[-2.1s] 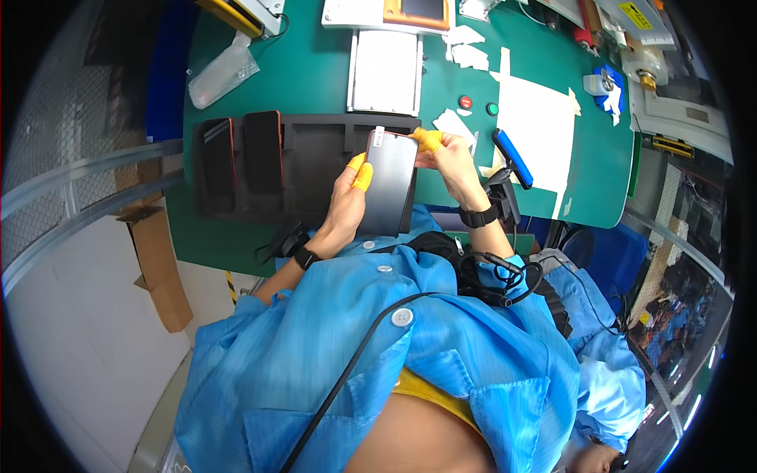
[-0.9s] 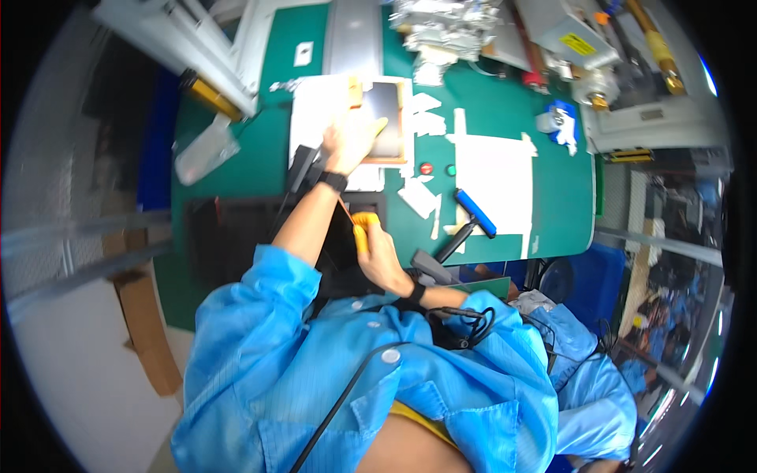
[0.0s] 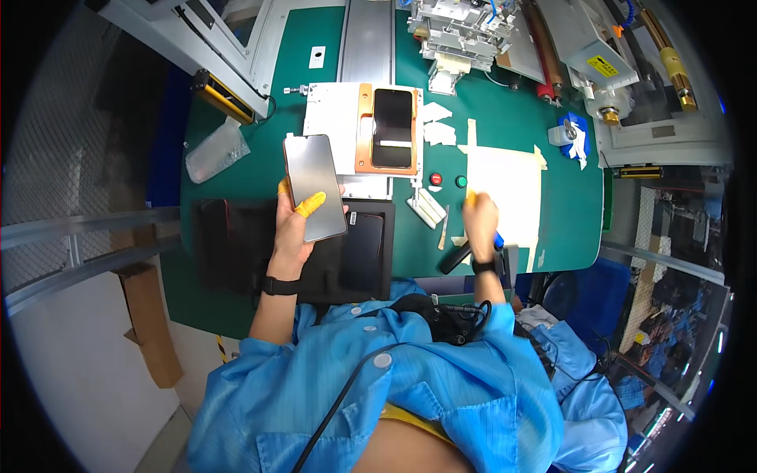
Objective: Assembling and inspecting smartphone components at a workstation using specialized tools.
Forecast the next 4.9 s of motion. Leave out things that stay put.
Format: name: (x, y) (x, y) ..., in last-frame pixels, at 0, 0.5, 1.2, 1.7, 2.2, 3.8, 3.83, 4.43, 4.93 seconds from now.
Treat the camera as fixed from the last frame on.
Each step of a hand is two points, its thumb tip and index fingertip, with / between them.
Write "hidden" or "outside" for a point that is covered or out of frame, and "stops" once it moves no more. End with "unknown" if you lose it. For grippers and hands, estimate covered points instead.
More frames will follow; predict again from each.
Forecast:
orange-edged smartphone 3: (215, 238) (215, 238) (215, 238) (215, 238) (215, 238) (215, 238) (215, 238) (220, 228) (294, 222)
orange-edged smartphone 4: (315, 187) (323, 208) (314, 217) (317, 223) (348, 221) (309, 243) (309, 243) (319, 241) (319, 241)
blue roller with black handle: (475, 242) (471, 149) (416, 111) (416, 115) (481, 202) (482, 226) stops
left hand: (322, 193)/(310, 167) (330, 212)/(322, 188) (312, 220)/(311, 196) (309, 219)/(314, 200) (313, 209)/(351, 198) (303, 238)/(288, 215) (311, 243)/(290, 215) (220, 278)/(221, 267) (278, 191)/(281, 182)
right hand: (467, 195)/(472, 198) (474, 141)/(468, 151) (412, 104)/(416, 126) (412, 104)/(414, 129) (480, 195)/(477, 209) (457, 227)/(470, 226) (450, 224)/(462, 221) (235, 235)/(244, 229) (319, 222)/(325, 211)

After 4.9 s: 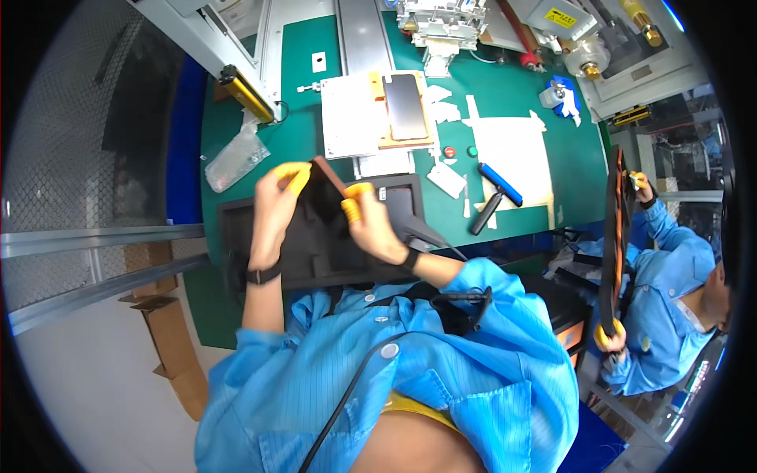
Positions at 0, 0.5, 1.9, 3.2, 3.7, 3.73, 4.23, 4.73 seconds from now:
orange-edged smartphone 2: (405, 106) (386, 104) (329, 210) (406, 185) (329, 225) (311, 230) (285, 238) hidden
orange-edged smartphone 3: (328, 199) (434, 121) (403, 107) stops
blue roller with black handle: (497, 190) (497, 190) (419, 89) (519, 164) (519, 169) (519, 170) (498, 181) (504, 188)
left hand: (307, 174)/(308, 167) (390, 111)/(382, 111) (330, 214)/(331, 201) (347, 182)/(388, 159) (321, 225)/(310, 209) (305, 230)/(294, 216) (274, 228)/(264, 222) (323, 223)/(307, 204)
right hand: (349, 203)/(353, 191) (445, 128)/(448, 119) (416, 86)/(419, 102) (518, 164)/(514, 173) (518, 164)/(513, 174) (518, 166)/(513, 176) (503, 181)/(503, 197) (545, 173)/(549, 169)

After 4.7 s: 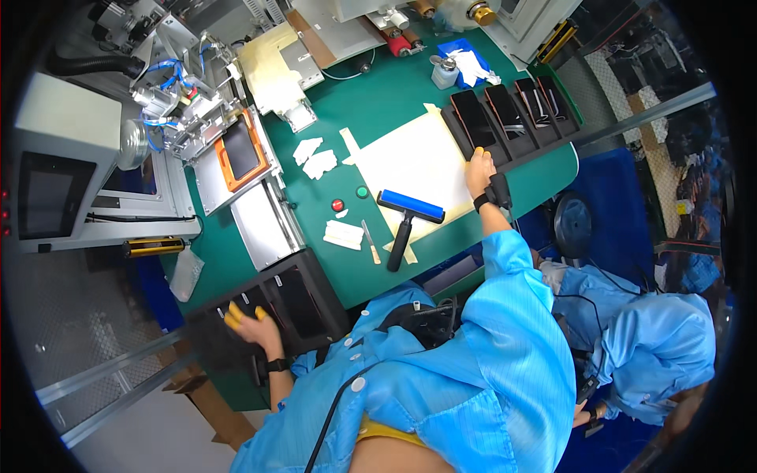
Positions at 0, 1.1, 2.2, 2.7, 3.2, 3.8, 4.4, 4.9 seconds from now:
orange-edged smartphone 3: (241, 149) (241, 149) (241, 149) (236, 229) (245, 289) (251, 298) (257, 295) (270, 293)
orange-edged smartphone 5: (552, 99) (452, 196) (308, 278) (299, 179) (289, 179) stops
orange-edged smartphone 6: (533, 104) (398, 218) hidden (244, 296) stops
orange-edged smartphone 7: (506, 111) (334, 251) (215, 324) stops
orange-edged smartphone 8: (473, 118) (268, 280) (191, 330) stops
blue roller with black handle: (409, 213) (409, 213) (409, 213) (409, 217) (408, 221) (287, 156) (386, 181) (438, 192)
black foam slotted tray: (512, 123) (333, 289) (247, 333) stops
left hand: (255, 310)/(235, 302) (265, 331)/(247, 307) (248, 216)/(242, 213) (226, 237)/(221, 230) (231, 295)/(233, 278) (236, 304)/(239, 287) (214, 316)/(239, 283) (226, 306)/(250, 279)
right hand: (471, 160)/(475, 153) (472, 185)/(464, 193) (311, 296)/(312, 283) (296, 182)/(296, 168) (372, 196)/(389, 197) (281, 149)/(293, 161) (385, 187)/(393, 187) (432, 191)/(443, 196)

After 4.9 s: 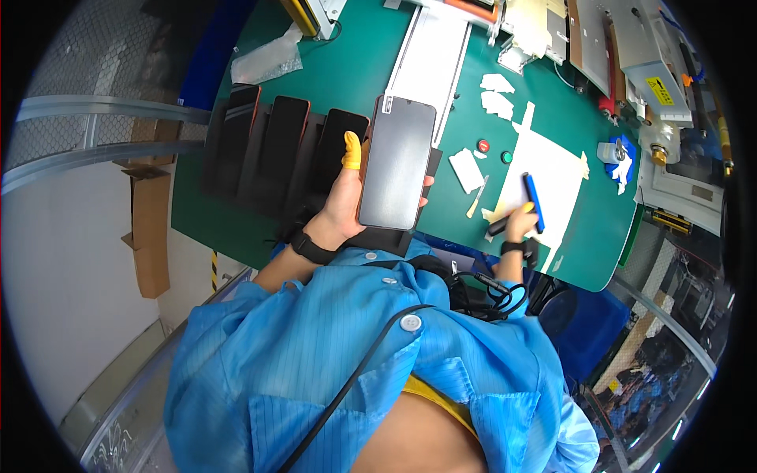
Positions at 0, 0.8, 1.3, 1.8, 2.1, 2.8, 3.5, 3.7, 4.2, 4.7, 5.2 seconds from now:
orange-edged smartphone 3: (396, 163) (392, 170) (413, 183) (419, 208) (424, 214) (425, 212) (393, 193) (393, 194) (397, 192) (405, 188) (409, 186)
left hand: (354, 136)/(410, 138) (369, 140)/(416, 156) (390, 136)/(439, 157) (405, 163)/(444, 179) (409, 170)/(447, 190) (410, 166)/(453, 192) (381, 165)/(400, 157) (380, 168)/(397, 157) (386, 166)/(403, 156) (400, 182)/(399, 160) (396, 184)/(392, 161)
right hand: (527, 202)/(527, 211) (502, 202)/(520, 206) (421, 248)/(404, 236) (416, 265)/(406, 254) (419, 270)/(410, 259) (422, 279)/(413, 259) (401, 258)/(392, 241) (401, 259)/(390, 242) (399, 252)/(393, 244) (463, 214)/(474, 204) (461, 214)/(469, 208)

